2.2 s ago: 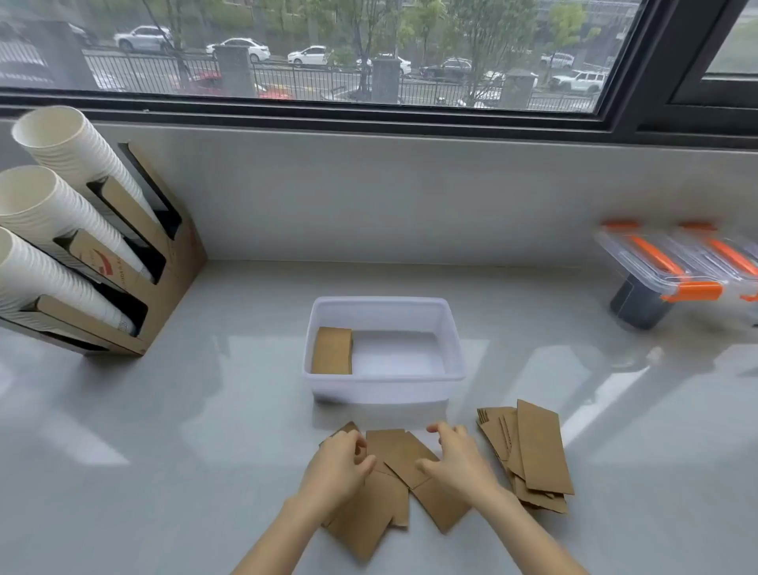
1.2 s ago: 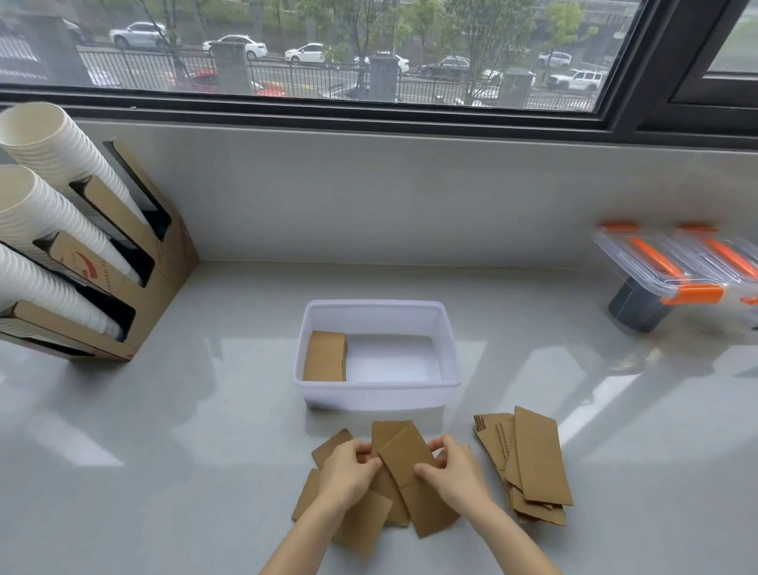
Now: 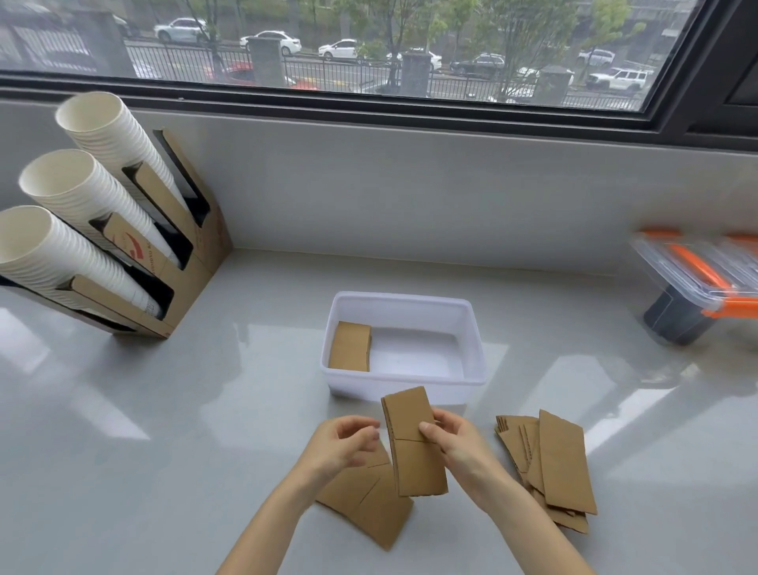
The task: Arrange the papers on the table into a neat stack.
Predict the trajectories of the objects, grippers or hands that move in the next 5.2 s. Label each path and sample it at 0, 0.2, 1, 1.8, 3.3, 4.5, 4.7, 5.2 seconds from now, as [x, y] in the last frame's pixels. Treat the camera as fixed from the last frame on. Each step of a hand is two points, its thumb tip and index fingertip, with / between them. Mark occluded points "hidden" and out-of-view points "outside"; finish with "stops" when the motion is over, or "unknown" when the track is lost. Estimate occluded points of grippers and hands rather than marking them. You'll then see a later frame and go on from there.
brown cardboard sleeve stack: [413, 441] [413, 452] [416, 452] [410, 446] [411, 442] [394, 452] [397, 457] [398, 458]
small bunch of brown cardboard sleeves: [370, 498] [370, 498] [363, 455] hidden hidden hidden hidden hidden
left hand: [376, 426]/[384, 423] [348, 463]/[325, 437] [354, 439]/[355, 436] [378, 422]/[388, 419] [396, 430]/[409, 421] [374, 425]/[372, 434] [375, 431]/[372, 435] [364, 449]/[369, 437]
right hand: [419, 426]/[410, 415] [417, 433]/[408, 424] [420, 433]/[413, 424] [415, 423]/[409, 415] [418, 419]/[410, 411] [411, 453]/[411, 435] [418, 435]/[419, 432] [417, 452]/[421, 431]

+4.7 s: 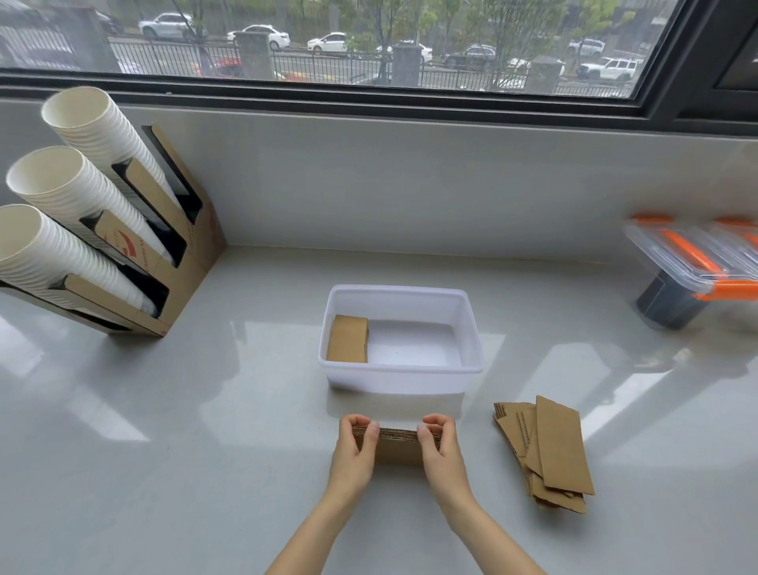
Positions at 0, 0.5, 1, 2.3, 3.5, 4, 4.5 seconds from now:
brown cardboard sleeve stack: [397, 446] [397, 447] [404, 428] [566, 372] [562, 434] [554, 432] [551, 435]
left hand: [375, 422]/[372, 426] [364, 439]/[369, 428] [378, 409]/[384, 397] [547, 351]/[540, 339] [517, 429]/[525, 432] [539, 419]/[541, 418] [558, 422]/[550, 414]
right hand: [417, 424]/[418, 421] [417, 441]/[420, 420] [429, 425]/[433, 410] [575, 352]/[570, 348] [573, 419]/[565, 424] [563, 412]/[557, 413] [559, 416]/[551, 411]

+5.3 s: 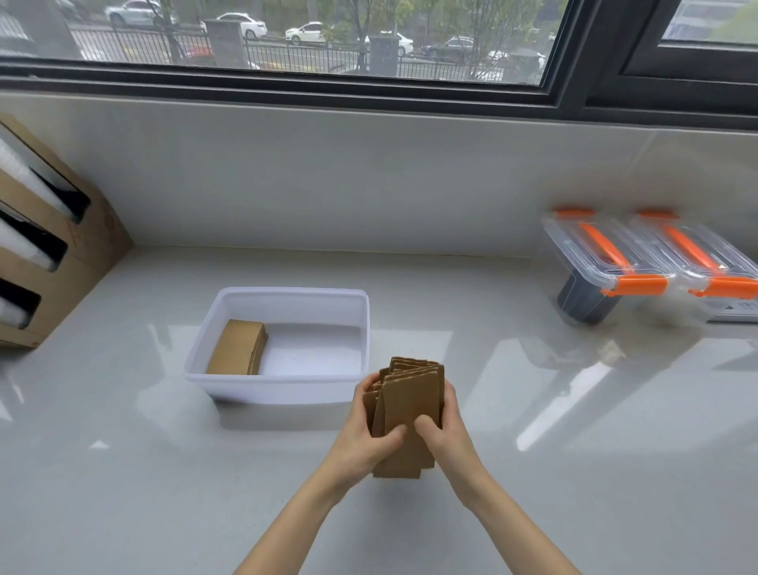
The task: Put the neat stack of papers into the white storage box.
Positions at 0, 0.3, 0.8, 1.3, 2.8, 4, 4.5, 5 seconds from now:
brown cardboard sleeve stack: [406, 415] [396, 422] [392, 425] [388, 420] [372, 436] stops
left hand: [410, 425]/[386, 374] [406, 471]/[396, 409] [402, 465]/[376, 392] [389, 460]/[388, 396] [340, 405]/[347, 391] [365, 464]/[352, 403] [369, 469]/[340, 395] [371, 464]/[356, 409]
right hand: [417, 422]/[421, 374] [400, 462]/[410, 395] [384, 460]/[401, 400] [381, 456]/[413, 364] [403, 409]/[396, 411] [398, 403]/[394, 408] [387, 466]/[405, 403] [391, 463]/[399, 413]

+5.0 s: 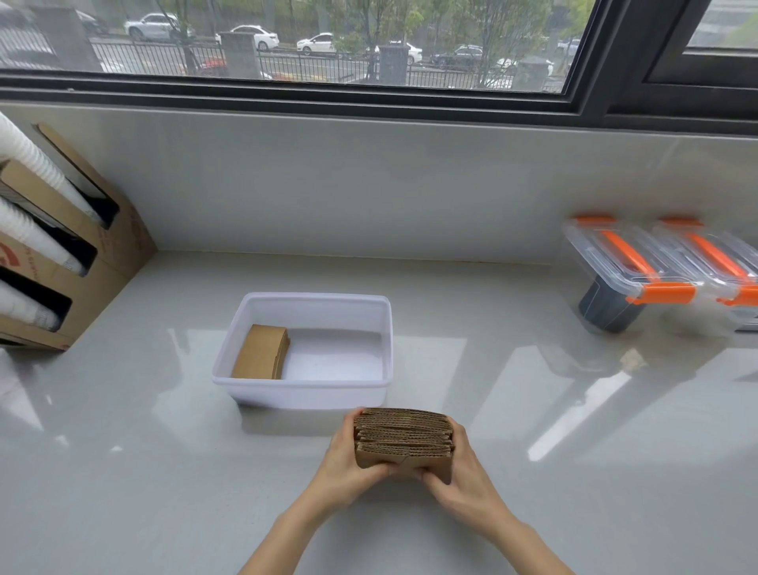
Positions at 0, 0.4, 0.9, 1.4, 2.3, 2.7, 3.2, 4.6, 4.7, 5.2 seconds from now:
brown cardboard sleeve stack: [404, 442] [402, 402] [376, 339] [356, 327] [345, 339] [355, 347] [361, 348] [367, 345] stops
left hand: [398, 471]/[381, 416] [384, 418]/[380, 367] [359, 335]/[347, 318] [350, 330]/[341, 331] [351, 329]/[340, 349] [359, 335]/[345, 352] [368, 334]/[354, 352] [368, 342]/[347, 319] [371, 340]/[346, 319] [364, 336]/[362, 324]
right hand: [418, 471]/[425, 420] [419, 427]/[432, 377] [393, 342]/[415, 296] [363, 304]/[372, 282] [366, 305]/[369, 292] [391, 314]/[390, 313] [391, 314]/[384, 319] [388, 320]/[376, 312] stops

